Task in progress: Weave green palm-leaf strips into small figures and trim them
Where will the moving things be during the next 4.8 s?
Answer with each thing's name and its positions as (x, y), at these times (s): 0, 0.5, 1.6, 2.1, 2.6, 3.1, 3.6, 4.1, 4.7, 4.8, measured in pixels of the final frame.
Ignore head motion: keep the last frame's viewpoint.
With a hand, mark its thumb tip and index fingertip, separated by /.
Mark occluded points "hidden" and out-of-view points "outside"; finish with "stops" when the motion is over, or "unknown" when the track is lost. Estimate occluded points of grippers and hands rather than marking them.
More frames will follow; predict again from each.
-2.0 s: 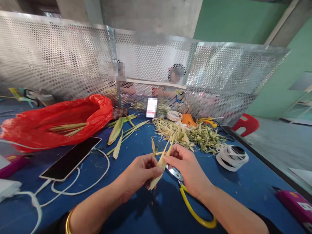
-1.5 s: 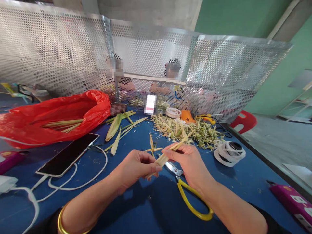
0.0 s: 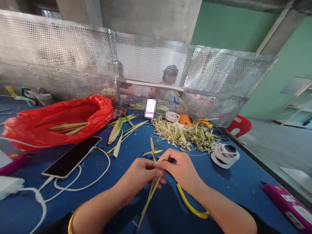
pale leaf piece: (157, 174) (156, 164) (168, 136) (168, 133) (170, 134) (171, 126) (172, 128) (175, 151) (174, 128) (177, 130)
red and yellow scissors: (188, 198) (188, 198) (220, 167) (201, 150) (199, 148) (202, 144) (202, 142) (206, 146) (203, 155) (203, 154)
left hand: (166, 170)/(165, 178) (163, 163)/(161, 171) (174, 133)/(172, 140) (173, 131)/(171, 136) (174, 134)/(173, 138) (175, 128)/(174, 131) (175, 126)/(171, 132) (171, 148)/(170, 152) (174, 128)/(172, 133) (177, 130)/(175, 135)
right hand: (157, 163)/(160, 167) (195, 138)/(196, 144) (203, 168)/(197, 156) (187, 153)/(184, 147) (186, 149)/(185, 149) (189, 147)/(189, 143) (184, 147)/(186, 138) (188, 147)/(189, 140) (187, 154)/(187, 154) (187, 153)/(187, 153)

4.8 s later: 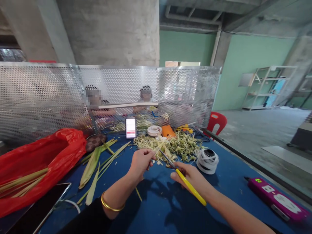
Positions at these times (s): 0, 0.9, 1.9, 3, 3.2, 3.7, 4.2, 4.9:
pale leaf piece: (156, 150) (139, 171) (139, 207) (143, 197) (144, 203) (145, 198) (139, 196) (140, 199)
red and yellow scissors: (181, 174) (178, 184) (172, 190) stops
left hand: (156, 151)/(155, 157) (142, 167)/(142, 172) (139, 204)/(142, 212) (143, 204)/(146, 217) (147, 213)/(146, 217) (146, 205)/(147, 217) (141, 204)/(141, 216) (143, 206)/(142, 218)
right hand: (170, 175)/(172, 174) (180, 187)/(175, 176) (148, 225)/(140, 227) (147, 205)/(148, 196) (147, 205)/(150, 194) (146, 203)/(152, 200) (147, 208)/(141, 210) (147, 205)/(145, 212)

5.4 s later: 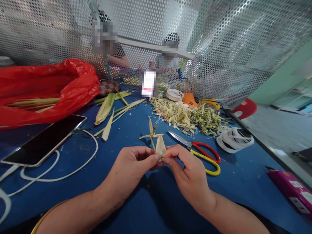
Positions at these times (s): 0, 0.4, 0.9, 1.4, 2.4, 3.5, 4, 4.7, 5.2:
right hand: (166, 158)/(164, 160) (168, 157)/(164, 160) (166, 155)/(169, 148) (165, 152)/(167, 148) (163, 156)/(162, 158) (166, 155)/(167, 152) (165, 154)/(171, 145) (167, 154)/(165, 156) (168, 154)/(166, 156)

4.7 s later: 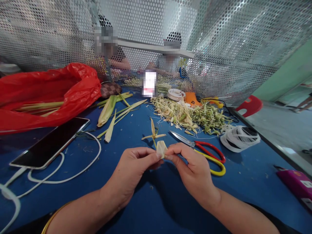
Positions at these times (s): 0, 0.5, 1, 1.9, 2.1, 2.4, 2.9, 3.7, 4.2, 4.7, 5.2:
pale leaf piece: (161, 149) (163, 152) (160, 150) (164, 154) (164, 154) (161, 153) (163, 155) stops
left hand: (163, 153)/(163, 161) (162, 156)/(164, 162) (162, 153)/(159, 164) (165, 157)/(166, 163) (167, 158)/(166, 163) (162, 152)/(160, 164) (164, 155)/(165, 158) (162, 155)/(163, 163) (163, 154)/(167, 159) (166, 157)/(167, 160) (165, 153)/(166, 165)
right hand: (170, 154)/(167, 157) (171, 154)/(169, 156) (167, 157)/(164, 158) (170, 154)/(170, 153) (169, 154)/(171, 154) (169, 156)/(165, 156) (169, 155)/(167, 158) (167, 155)/(167, 149) (169, 156)/(166, 159) (168, 154)/(164, 157) (167, 156)/(165, 160)

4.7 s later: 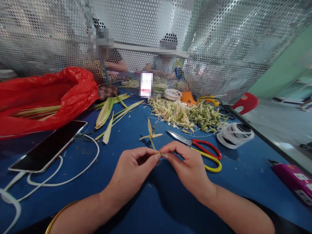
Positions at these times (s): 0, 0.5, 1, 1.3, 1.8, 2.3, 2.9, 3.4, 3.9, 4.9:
pale leaf piece: (160, 155) (159, 155) (158, 153) (158, 148) (169, 136) (180, 136) (199, 143) (191, 143) (182, 138) (170, 133)
red and yellow scissors: (197, 148) (197, 148) (197, 148) (197, 148) (197, 148) (197, 148) (197, 148) (197, 148) (197, 148) (228, 177)
white thread spool: (235, 135) (235, 135) (235, 135) (235, 135) (235, 135) (235, 135) (231, 133) (224, 127) (222, 132) (238, 131)
length of white string: hidden hidden hidden hidden hidden hidden (207, 146) (187, 159) (184, 156) (178, 156)
left hand: (162, 156)/(164, 158) (161, 152)/(163, 164) (161, 153)/(160, 161) (163, 151)/(160, 147) (168, 139)/(168, 137) (186, 132)/(181, 137) (205, 141)/(205, 145) (191, 143)/(192, 145) (182, 137)/(182, 138) (173, 131)/(172, 135)
right hand: (164, 153)/(161, 156) (163, 155)/(162, 158) (163, 153)/(161, 155) (163, 150)/(162, 151) (173, 140)/(171, 140) (214, 129)/(211, 133) (203, 157)/(198, 158) (217, 128)/(235, 121) (220, 127)/(225, 120) (225, 184)/(212, 164)

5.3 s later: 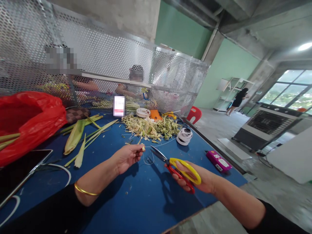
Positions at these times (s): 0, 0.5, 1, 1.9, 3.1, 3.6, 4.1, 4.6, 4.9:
pale leaf piece: (143, 148) (144, 147) (140, 155) (136, 153) (137, 154) (141, 150) (146, 144) stops
red and yellow scissors: (176, 168) (176, 162) (178, 159) stops
length of white string: (148, 162) (149, 161) (148, 165) (145, 176) stops
left hand: (145, 146)/(145, 149) (145, 144)/(145, 147) (141, 151)/(140, 156) (138, 151)/(137, 155) (137, 153)/(136, 157) (133, 147)/(134, 153) (139, 147)/(137, 148) (140, 147)/(140, 147) (140, 146)/(141, 149)
right hand: (175, 161)/(169, 168) (172, 163)/(172, 157) (137, 167)/(133, 159) (135, 156)/(133, 153) (141, 155)/(137, 155) (145, 150)/(144, 152) (148, 145)/(148, 147) stops

